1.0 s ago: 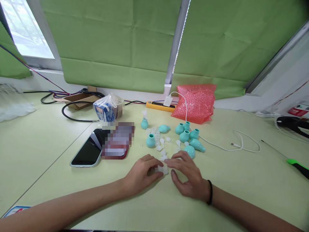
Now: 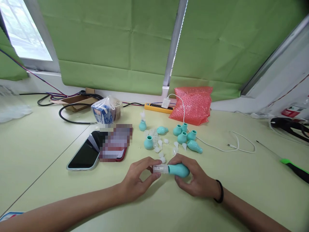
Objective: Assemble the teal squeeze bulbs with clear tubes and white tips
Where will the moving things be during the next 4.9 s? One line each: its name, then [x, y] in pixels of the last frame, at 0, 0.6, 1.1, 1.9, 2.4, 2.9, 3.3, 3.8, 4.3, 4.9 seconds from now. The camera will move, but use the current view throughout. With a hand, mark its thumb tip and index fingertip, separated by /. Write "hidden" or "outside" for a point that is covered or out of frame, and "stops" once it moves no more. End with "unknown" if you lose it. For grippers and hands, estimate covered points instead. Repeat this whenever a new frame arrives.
teal squeeze bulb: [180, 170] [179, 178] [177, 183] [184, 172] [183, 171] [181, 174] [181, 175] stops
clear plastic tube: [161, 169] [163, 174] [165, 184] [170, 167] [169, 167] [167, 169] [166, 170] stops
white cone tip: [162, 159] [162, 159] [162, 159] [162, 160] [160, 167] [160, 167] stops
left hand: [158, 174]/[162, 164] [162, 178]/[166, 169] [160, 192]/[171, 187] [157, 171]/[163, 169] [158, 169]/[159, 169] [159, 169]/[158, 165] [159, 169]/[162, 167] [160, 174]/[162, 168] stops
right hand: [180, 178]/[173, 168] [175, 178]/[171, 173] [172, 189]/[167, 184] [171, 173]/[172, 169] [170, 172]/[172, 169] [171, 174]/[170, 173] [170, 176]/[169, 174] [168, 179]/[168, 174] [168, 180]/[167, 175] [166, 180]/[167, 175]

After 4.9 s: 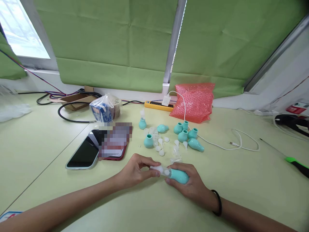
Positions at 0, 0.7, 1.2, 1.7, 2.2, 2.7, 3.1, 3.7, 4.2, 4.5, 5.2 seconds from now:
teal squeeze bulb: [180, 176] [174, 180] [178, 175] [189, 158] [169, 182] [134, 118] stops
clear plastic tube: [166, 172] [162, 168] [176, 164] [189, 150] [167, 173] [134, 112] stops
white cone tip: [159, 169] [156, 160] [175, 155] [189, 142] [166, 165] [135, 107] stops
clear plastic tube: [176, 162] [176, 162] [176, 162] [176, 162] [176, 162] [176, 163] [176, 163] [180, 162] [182, 160] [179, 158] [172, 167]
left hand: [161, 174]/[164, 169] [160, 167]/[159, 157] [157, 176]/[165, 158] [159, 178]/[167, 162] [166, 171]/[164, 172] [136, 113]/[135, 111] [133, 113]/[128, 103] [170, 170]/[174, 164] [162, 168]/[160, 169] [145, 146]/[142, 145] [153, 158]/[153, 161]
right hand: [166, 180]/[167, 174] [169, 187]/[169, 170] [179, 172]/[179, 166] [188, 157]/[190, 152] [175, 185]/[171, 169] [175, 180]/[171, 171] [175, 167]/[172, 161] [177, 164]/[171, 157] [177, 157]/[173, 155] [179, 159]/[173, 155] [172, 171]/[168, 164]

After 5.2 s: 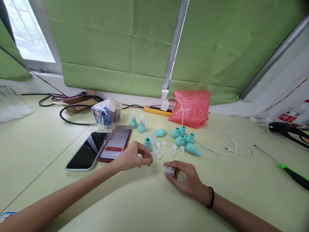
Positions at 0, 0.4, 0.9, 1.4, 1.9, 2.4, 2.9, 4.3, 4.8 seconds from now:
teal squeeze bulb: [180, 140] [180, 140] [180, 140] [180, 140] [180, 140] [180, 140] [180, 140] [180, 140] [183, 157]
clear plastic tube: [168, 170] [165, 176] [165, 175] [165, 175] [163, 174] [163, 173] [162, 173] [158, 176] [156, 168]
left hand: [151, 160]/[151, 164] [159, 165]/[160, 165] [163, 173]/[161, 170] [162, 172]/[165, 174] [160, 173]/[162, 172] [158, 172]/[163, 173] [159, 176]/[164, 169] [163, 187]/[165, 173] [163, 172]/[157, 161]
right hand: [169, 174]/[165, 167] [166, 183]/[164, 175] [166, 182]/[163, 174] [165, 179]/[164, 171] [166, 180]/[162, 168] [166, 178]/[162, 169] [167, 178]/[163, 168] [176, 151]/[176, 141] [178, 166]/[179, 158]

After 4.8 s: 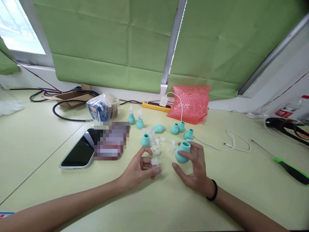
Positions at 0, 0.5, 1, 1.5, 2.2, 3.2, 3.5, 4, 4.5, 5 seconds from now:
teal squeeze bulb: [183, 153] [173, 173] [176, 177] [174, 183] [172, 186] [144, 170] [147, 175] [148, 174] [149, 180] [148, 179]
clear plastic tube: [155, 164] [153, 172] [156, 179] [158, 185] [160, 189] [152, 162] [157, 170] [159, 171] [160, 176] [158, 174]
white cone tip: [173, 142] [173, 142] [173, 142] [173, 142] [173, 142] [173, 142] [173, 149] [168, 166] [168, 174] [166, 172]
left hand: [162, 169]/[156, 158] [162, 175]/[151, 181] [159, 184]/[154, 184] [162, 192]/[154, 191] [164, 195]/[152, 194] [155, 167]/[154, 163] [159, 176]/[157, 173] [160, 175]/[159, 176] [160, 180]/[161, 179] [160, 178]/[155, 183]
right hand: [177, 162]/[178, 154] [177, 181]/[172, 186] [175, 186]/[173, 184] [170, 184]/[166, 181] [170, 189]/[164, 186] [180, 148]/[174, 141] [177, 149]/[172, 147] [174, 168]/[171, 162] [172, 180]/[174, 173] [168, 177]/[171, 173]

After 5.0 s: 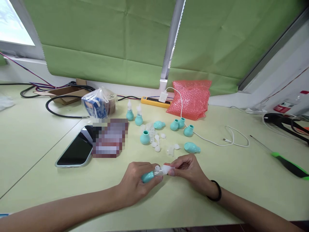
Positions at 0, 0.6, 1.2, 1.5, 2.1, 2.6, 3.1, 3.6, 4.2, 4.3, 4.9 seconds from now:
teal squeeze bulb: [148, 177] [148, 177] [147, 167] [133, 130] stops
clear plastic tube: [158, 171] [159, 171] [148, 152] [131, 119] [133, 123] stops
white cone tip: [167, 169] [168, 170] [150, 144] [130, 112] [133, 119] [132, 119] stops
left hand: [160, 176]/[155, 181] [161, 177]/[163, 169] [150, 152]/[151, 153] [135, 120]/[134, 120] [135, 126]/[133, 112] [133, 126]/[133, 114] [133, 125]/[130, 110] [145, 147]/[155, 141] [149, 158]/[157, 148] [149, 156]/[155, 149] [152, 151]/[153, 150]
right hand: [169, 175]/[172, 170] [171, 178]/[168, 167] [167, 173]/[162, 165] [168, 167]/[163, 165] [165, 162]/[158, 149] [173, 151]/[166, 143] [172, 156]/[164, 146] [166, 164]/[159, 148] [164, 164]/[158, 147] [163, 164]/[157, 147] [166, 156]/[161, 142]

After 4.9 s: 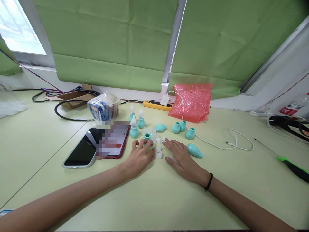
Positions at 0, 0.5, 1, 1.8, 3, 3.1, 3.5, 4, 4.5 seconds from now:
clear plastic tube: hidden [174, 152] [173, 157] [163, 167] [163, 169] stops
left hand: [153, 154]/[154, 152] [156, 157]/[156, 160] [155, 158]/[158, 157] [160, 168]/[163, 169] [161, 172]/[162, 169] [161, 171]/[163, 169] [158, 171]/[161, 169] [156, 168]/[161, 167] [155, 172]/[164, 169]
right hand: [167, 158]/[162, 145] [174, 154]/[167, 149] [172, 161]/[169, 152] [165, 177]/[161, 161] [164, 180]/[160, 162] [164, 179]/[160, 162] [163, 179]/[159, 165] stops

